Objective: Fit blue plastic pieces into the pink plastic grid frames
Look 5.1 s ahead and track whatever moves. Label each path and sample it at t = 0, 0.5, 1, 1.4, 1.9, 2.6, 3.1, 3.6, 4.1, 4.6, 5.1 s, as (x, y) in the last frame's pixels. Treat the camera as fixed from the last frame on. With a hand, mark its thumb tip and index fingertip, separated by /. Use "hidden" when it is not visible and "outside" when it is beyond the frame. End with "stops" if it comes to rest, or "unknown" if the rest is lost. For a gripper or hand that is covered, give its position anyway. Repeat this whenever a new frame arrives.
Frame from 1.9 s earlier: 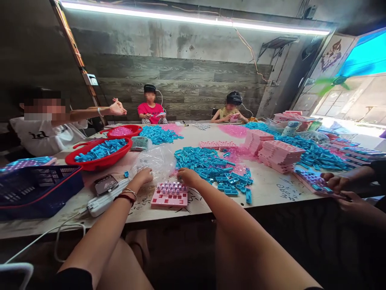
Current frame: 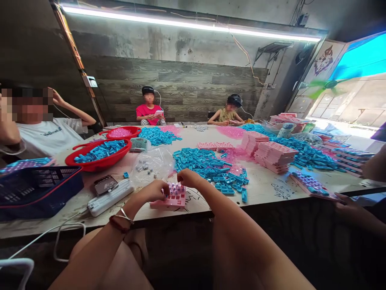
left hand: (163, 199)/(168, 197) (162, 196)/(168, 197) (165, 195)/(168, 196) (166, 194)/(168, 196) (166, 194)/(168, 198) (166, 194)/(167, 195) (166, 194)/(168, 196) (165, 201)/(171, 187) (172, 197)/(171, 185) (172, 191)/(174, 180) (173, 190)/(175, 180)
right hand: (184, 181)/(179, 183) (188, 184)/(184, 182) (189, 185)/(185, 184) (189, 185)/(185, 184) (189, 185)/(185, 184) (189, 185)/(185, 184) (189, 186)/(185, 184) (184, 180)/(180, 179) (179, 190)/(174, 189) (175, 191)/(171, 190) (174, 192)/(173, 192)

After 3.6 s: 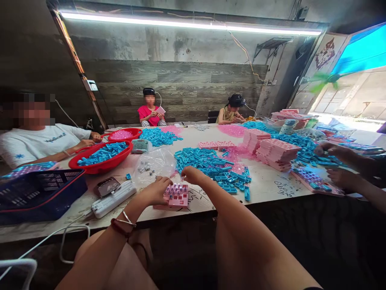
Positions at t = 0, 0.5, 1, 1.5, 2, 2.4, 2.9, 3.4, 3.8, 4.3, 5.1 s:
left hand: (167, 201)/(173, 187) (174, 197)/(173, 186) (174, 191)/(176, 180) (174, 190)/(176, 180) (174, 191)/(175, 180) (173, 193)/(175, 183) (174, 194)/(176, 187) (174, 193)/(175, 188) (173, 191)/(176, 188) (173, 193)/(175, 190) (175, 202)/(180, 176)
right hand: (185, 180)/(182, 179) (181, 190)/(176, 189) (177, 192)/(173, 190) (176, 192)/(175, 192) (175, 191)/(174, 191) (175, 191)/(178, 194) (176, 192)/(180, 195) (176, 192)/(180, 194) (177, 192)/(180, 195) (178, 191)/(177, 196) (177, 192)/(174, 179)

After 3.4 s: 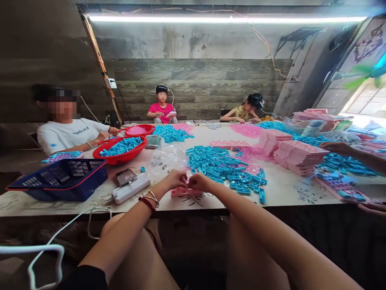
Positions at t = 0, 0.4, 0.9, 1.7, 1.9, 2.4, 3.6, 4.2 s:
left hand: (185, 187)/(187, 182) (185, 185)/(188, 183) (185, 187)/(187, 185) (187, 196)/(192, 172) (189, 198)/(196, 173) (187, 200)/(194, 169) (187, 200)/(193, 173) (163, 171)/(168, 167)
right hand: (188, 187)/(191, 189) (188, 187)/(191, 190) (190, 186)/(189, 191) (189, 187)/(186, 174) (190, 192)/(187, 182) (193, 195)/(192, 182) (191, 199)/(192, 189) (190, 184)/(186, 177)

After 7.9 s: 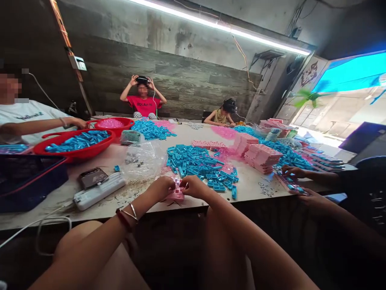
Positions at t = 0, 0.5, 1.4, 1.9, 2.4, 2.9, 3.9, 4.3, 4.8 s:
pink plastic grid frame: (175, 192) (171, 193) (171, 192) (169, 193) (167, 193) (166, 193) (166, 192) (166, 193) (167, 188)
left hand: (171, 189)/(174, 192) (170, 191)/(171, 192) (171, 191)/(174, 190) (170, 190)/(173, 189) (169, 191)/(172, 185) (169, 190)/(171, 185) (171, 188)/(171, 187) (167, 185)/(169, 185) (135, 175)/(141, 168)
right hand: (182, 191)/(178, 190) (181, 192)/(179, 192) (181, 193)/(180, 192) (180, 189)/(177, 188) (176, 189)/(172, 187) (172, 191)/(171, 192) (172, 190)/(172, 194) (173, 188)/(171, 190) (177, 175)/(168, 176)

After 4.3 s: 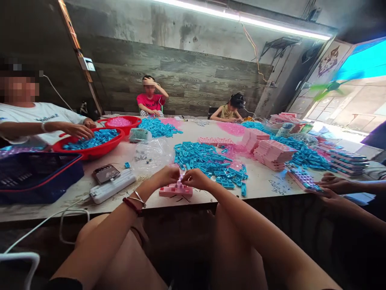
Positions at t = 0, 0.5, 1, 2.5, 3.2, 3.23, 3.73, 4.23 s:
left hand: (177, 180)/(178, 180) (145, 170)/(150, 163) (148, 163)/(150, 162) (183, 187)/(186, 190) (185, 187)/(185, 189) (185, 187)/(185, 189) (184, 186)/(185, 189) (175, 187)/(181, 181)
right hand: (183, 183)/(181, 185) (186, 170)/(177, 171) (183, 173)/(180, 172) (191, 189)/(189, 186) (191, 188)/(189, 186) (191, 188)/(189, 186) (191, 186)/(189, 184) (187, 186)/(183, 184)

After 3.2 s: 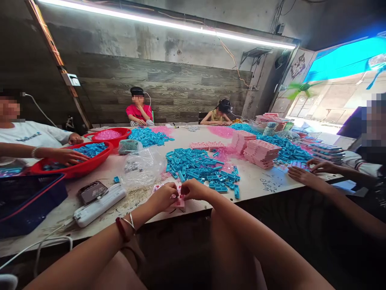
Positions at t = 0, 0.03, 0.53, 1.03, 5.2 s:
pink plastic grid frame: (171, 197) (171, 197) (171, 197) (168, 200) (176, 179)
left hand: (178, 198)/(179, 200) (178, 198)/(179, 200) (177, 197)/(178, 200) (168, 200)/(174, 192) unknown
right hand: (185, 199)/(183, 196) (185, 199)/(183, 196) (184, 196)/(182, 195) (180, 197)/(176, 195) (174, 189)/(179, 190)

